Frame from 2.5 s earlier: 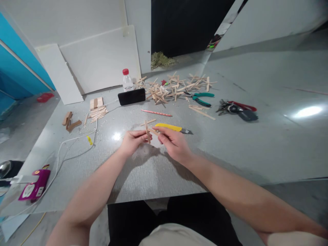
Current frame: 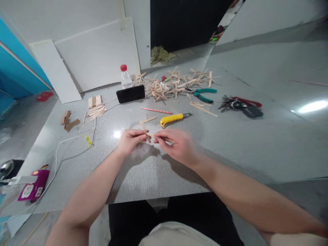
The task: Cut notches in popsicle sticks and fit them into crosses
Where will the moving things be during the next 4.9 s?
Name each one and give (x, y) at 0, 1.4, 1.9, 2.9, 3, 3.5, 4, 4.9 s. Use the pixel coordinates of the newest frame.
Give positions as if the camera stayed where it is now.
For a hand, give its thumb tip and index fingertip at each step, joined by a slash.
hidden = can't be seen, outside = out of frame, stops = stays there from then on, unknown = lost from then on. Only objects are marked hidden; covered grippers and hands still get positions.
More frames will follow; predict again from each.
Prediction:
short wooden popsicle stick: (146, 132) (149, 137) (150, 140) (154, 141) (153, 141) (155, 136) (153, 134) (152, 137)
long wooden popsicle stick: (165, 139) (169, 150) (169, 150) (169, 147) (169, 147) (170, 142) (166, 139) (167, 137)
left hand: (146, 133)/(147, 132) (150, 139)/(150, 139) (153, 145)/(151, 144) (156, 147)/(154, 143) (155, 146)/(153, 143) (151, 138)/(150, 139) unknown
right hand: (158, 138)/(152, 139) (158, 147)/(153, 146) (157, 146)/(161, 152) (156, 146)/(159, 149) (157, 144)/(157, 147) (157, 141)/(158, 140) (153, 138)/(156, 137) (155, 138)/(156, 137)

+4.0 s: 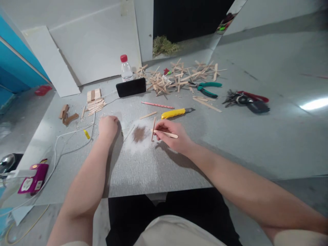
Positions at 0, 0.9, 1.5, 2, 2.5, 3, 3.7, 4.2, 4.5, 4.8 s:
short wooden popsicle stick: (153, 129) (152, 132) (153, 132) (156, 129) (155, 128) (152, 128) (150, 122) (151, 123) (152, 125) (152, 131)
long wooden popsicle stick: (167, 134) (168, 132) (168, 133) (172, 131) (171, 130) (167, 132) (172, 129) (173, 130) (173, 128) (173, 133)
thin wooden toothpick: hidden (143, 134) (141, 134) (136, 134) hidden hidden hidden hidden (137, 137) hidden
right hand: (153, 133)/(156, 132) (155, 133)/(157, 132) (155, 134)/(156, 134) (159, 132)/(160, 131) (160, 131)/(160, 131) (157, 133)/(156, 135) (166, 130)/(156, 126) (167, 133)/(154, 126) (164, 127)/(158, 123) (160, 130)/(156, 130)

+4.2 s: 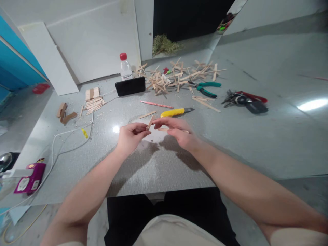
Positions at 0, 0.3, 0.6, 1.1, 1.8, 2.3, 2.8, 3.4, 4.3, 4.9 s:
short wooden popsicle stick: (150, 123) (151, 124) (152, 130) (153, 131) (152, 131) (146, 131) (154, 128) stops
left hand: (151, 132)/(148, 129) (146, 129)/(145, 131) (145, 134)/(148, 137) (150, 133)/(151, 134) (150, 133)/(149, 133) (134, 122)/(137, 125) (147, 131)/(150, 129) (149, 132)/(149, 132) stops
right hand: (166, 133)/(153, 125) (164, 127)/(158, 123) (159, 129)/(155, 130) (160, 130)/(155, 132) (160, 131)/(155, 134) (160, 130)/(154, 133) (161, 127)/(156, 129) (160, 128)/(155, 131) (161, 129)/(156, 131) (163, 128)/(158, 131)

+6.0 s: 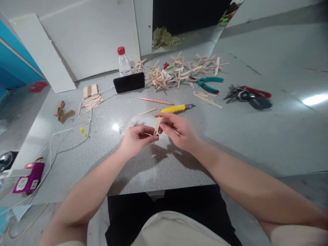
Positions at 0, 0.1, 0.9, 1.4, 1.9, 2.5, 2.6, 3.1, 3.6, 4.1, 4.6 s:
short wooden popsicle stick: (158, 126) (158, 127) (154, 130) (154, 133) stops
long wooden popsicle stick: (173, 131) (173, 131) (169, 133) (170, 132) (170, 132) (170, 132) (170, 133) (169, 134) (169, 135) (170, 133) (168, 137)
left hand: (159, 139)/(157, 135) (159, 139)/(157, 135) (154, 140)/(155, 138) (155, 139)/(156, 138) (155, 139)/(156, 139) (155, 139)/(157, 138) (155, 139)/(156, 139) (153, 141)/(153, 141) (152, 140)/(152, 141) (153, 139)/(155, 139) (151, 141)/(151, 142)
right hand: (160, 126)/(152, 118) (159, 127)/(152, 119) (156, 131)/(149, 124) (156, 130)/(149, 123) (156, 131)/(149, 124) (156, 130)/(149, 124) (156, 131)/(149, 124) (154, 133)/(148, 126) (155, 132)/(149, 127) (155, 131)/(150, 126) (154, 133)/(148, 128)

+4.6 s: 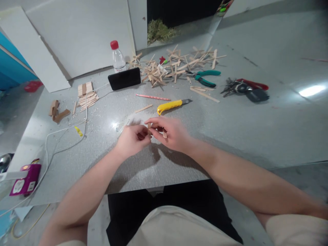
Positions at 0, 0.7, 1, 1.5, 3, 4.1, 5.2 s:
short wooden popsicle stick: (149, 130) (147, 125) (142, 121) (143, 122) (144, 122) (145, 116) (143, 122)
long wooden popsicle stick: (164, 134) (173, 120) (169, 125) (160, 127) (161, 128) (159, 128) (158, 131)
left hand: (147, 138)/(148, 139) (149, 131)/(149, 129) (144, 127)/(145, 125) (146, 128)/(147, 125) (145, 123)/(144, 123) (101, 105)/(98, 101) (145, 127)/(144, 124)
right hand: (150, 131)/(144, 126) (164, 115)/(153, 115) (174, 117)/(159, 125) (153, 125)/(152, 131) (156, 123)/(153, 130) (149, 128)/(154, 131) (147, 131)/(152, 135)

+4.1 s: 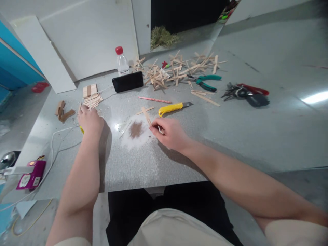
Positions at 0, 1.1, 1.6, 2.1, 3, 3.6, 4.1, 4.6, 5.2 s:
short wooden popsicle stick: (147, 118) (144, 123) (143, 126) (145, 119) (143, 122) (142, 124) (145, 122) (146, 123) (148, 122)
long wooden popsicle stick: (160, 129) (159, 132) (158, 136) (160, 131) (160, 133) (160, 137) (171, 123) (162, 131) (163, 131)
left hand: (105, 106)/(102, 102) (146, 127)/(145, 125) (144, 130)/(142, 130) (148, 127)/(144, 119) (148, 129)/(144, 122) (147, 129)/(144, 127) (148, 126)/(145, 122) (150, 127)/(148, 122) (150, 126)/(149, 122)
right hand: (150, 128)/(155, 132) (148, 132)/(153, 135) (147, 133)/(151, 137) (150, 130)/(154, 135) (150, 132)/(155, 136) (149, 133)/(153, 137) (163, 120)/(157, 126) (154, 128)/(153, 132) (155, 128)/(153, 130)

